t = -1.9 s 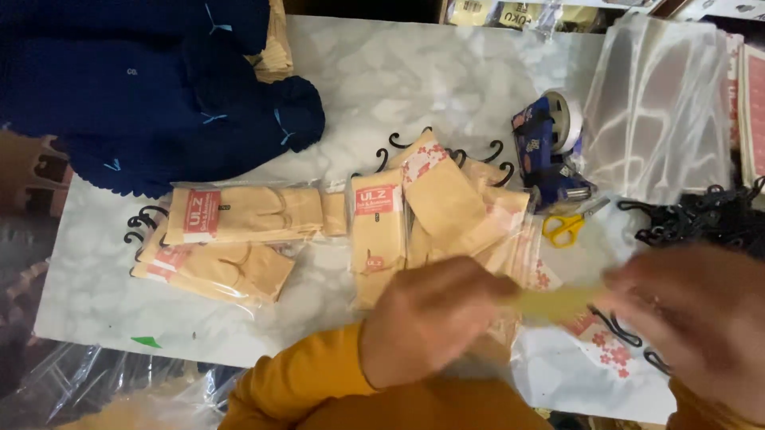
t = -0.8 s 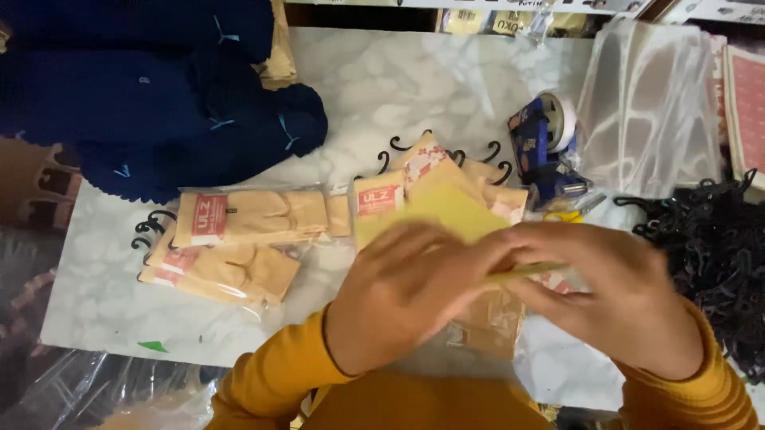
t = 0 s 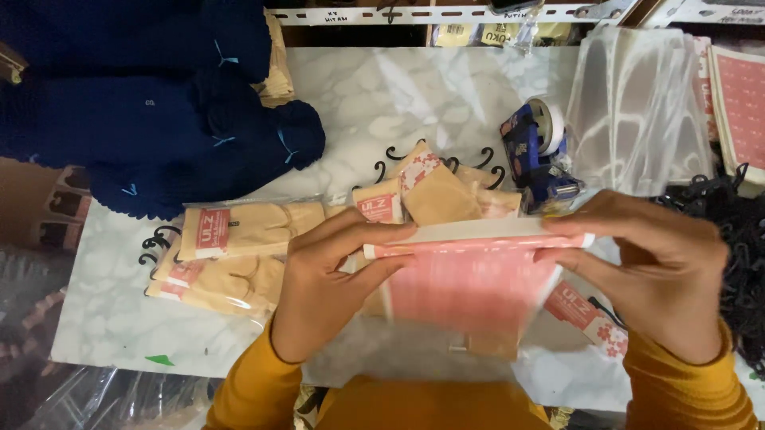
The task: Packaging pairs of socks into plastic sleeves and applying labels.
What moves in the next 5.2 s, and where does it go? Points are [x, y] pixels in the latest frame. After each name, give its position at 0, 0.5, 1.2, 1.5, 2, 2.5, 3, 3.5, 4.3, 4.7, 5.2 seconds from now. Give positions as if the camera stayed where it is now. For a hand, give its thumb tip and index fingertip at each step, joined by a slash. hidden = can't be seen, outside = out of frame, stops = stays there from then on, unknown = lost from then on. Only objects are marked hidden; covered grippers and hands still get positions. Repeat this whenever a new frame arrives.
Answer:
pink ULZ sticker sheet: [472, 275] [436, 287] [444, 281] [438, 282] [455, 278] [542, 250] [645, 217] stops
beige sock pack with ULZ label: [249, 231] [249, 231] [249, 231] [249, 231] [249, 231] [249, 231] [258, 215] [395, 243] [461, 242] [372, 246] [372, 246]
beige sock pack with ULZ label: [334, 218] [334, 218] [334, 218] [334, 218] [334, 218] [334, 218] [336, 218] [356, 230] [385, 248] [339, 246] [452, 225]
left hand: [412, 259]/[410, 228] [398, 234]/[378, 227] [428, 240]/[412, 234] [429, 239]/[417, 237] [392, 266]/[417, 254] [270, 250]/[249, 228] [274, 231]/[247, 256] [380, 245]/[355, 225] [409, 236]/[403, 205] [344, 249]/[338, 231] [393, 238]/[380, 196]
right hand: [538, 256]/[549, 222] [522, 264]/[525, 251] [486, 265]/[498, 226] [463, 274]/[477, 243] [505, 287]/[504, 254] unknown

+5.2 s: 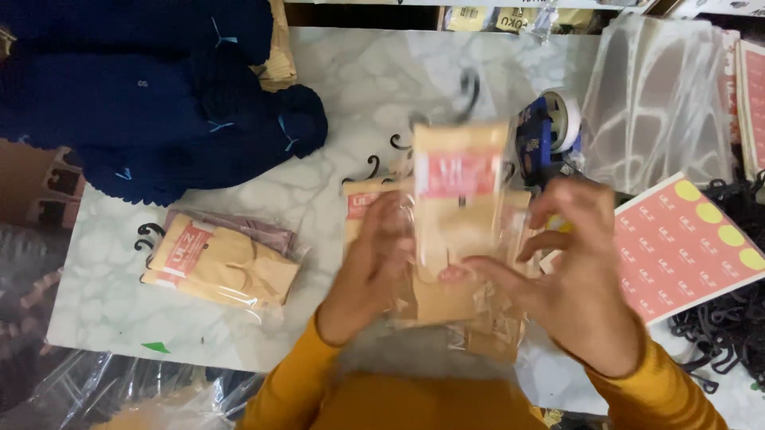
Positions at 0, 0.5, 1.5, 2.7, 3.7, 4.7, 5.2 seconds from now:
pink ULZ sticker sheet: [675, 248] [675, 248] [675, 248] [650, 251] [478, 279] [610, 230] [656, 212]
beige sock pack with ULZ label: [457, 223] [386, 212] stops
beige sock pack with ULZ label: [225, 264] [227, 271] [406, 196] stops
purple sock pack: [249, 231] [249, 231] [224, 244] [444, 195] stops
beige sock pack with ULZ label: hidden [193, 265] [193, 265] [193, 265] [193, 265] [193, 265] [208, 277]
left hand: [395, 235]/[383, 189] [239, 272]/[210, 272] [233, 249]/[188, 269] [451, 270]/[455, 213] [444, 295]/[435, 231] [244, 253]/[222, 230] [211, 270]/[204, 276]
right hand: [472, 267]/[550, 185] [519, 240]/[563, 172] [525, 230]/[521, 225] [706, 276]/[726, 274] [572, 295]/[582, 278] unknown

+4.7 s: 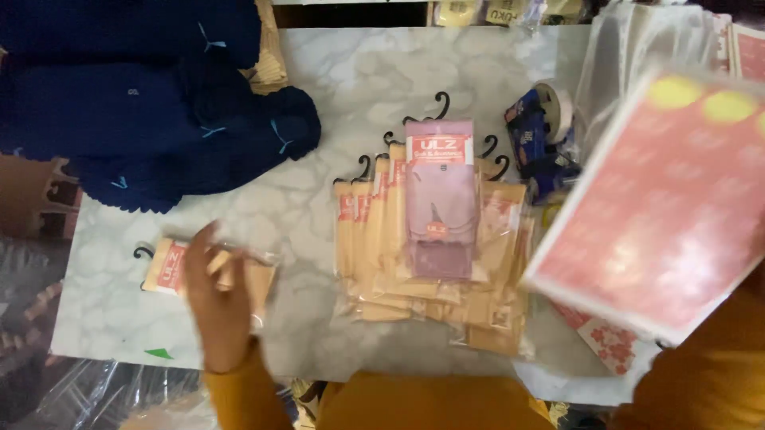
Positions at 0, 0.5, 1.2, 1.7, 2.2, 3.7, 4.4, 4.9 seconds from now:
pink ULZ sticker sheet: [596, 223] [648, 203] stops
beige sock pack with ULZ label: [209, 275] [203, 286] [424, 239] [434, 234] [399, 247] [369, 275] [362, 296] hidden
beige sock pack with floral header: [463, 221] [463, 221] [463, 221] [463, 221] [463, 221] [506, 255] [498, 261] [329, 285]
left hand: [241, 259]/[218, 237] [209, 277]/[203, 284] [412, 225]/[401, 227] [433, 211]/[416, 183] [402, 227]/[379, 220] [368, 254]/[345, 228] [366, 274]/[355, 250] [312, 255]/[335, 247]

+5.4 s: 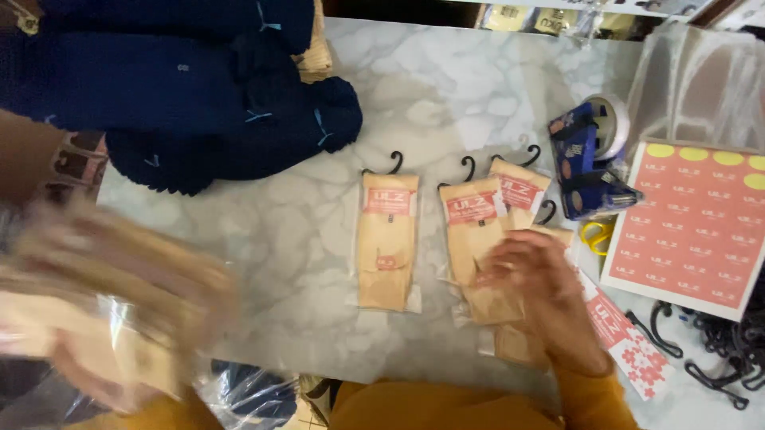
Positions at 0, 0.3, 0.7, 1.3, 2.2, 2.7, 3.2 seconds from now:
beige sock pack with floral header: [102, 311] [86, 245] [76, 202] hidden hidden hidden hidden
beige sock pack with ULZ label: [387, 242] [387, 242] [387, 242] [389, 246] [394, 261] [143, 281] [52, 192]
beige sock pack with ULZ label: [478, 248] [478, 248] [478, 248] [478, 248] [480, 258] [158, 280] [55, 194]
beige sock pack with ULZ label: [526, 305] [526, 305] [526, 305] [575, 306] hidden hidden hidden
right hand: [527, 265]/[509, 237] [588, 253]/[594, 237] [616, 270]/[624, 255] [579, 307]/[597, 308] [473, 252]/[483, 231] [386, 285]/[370, 250] [407, 275]/[398, 252]

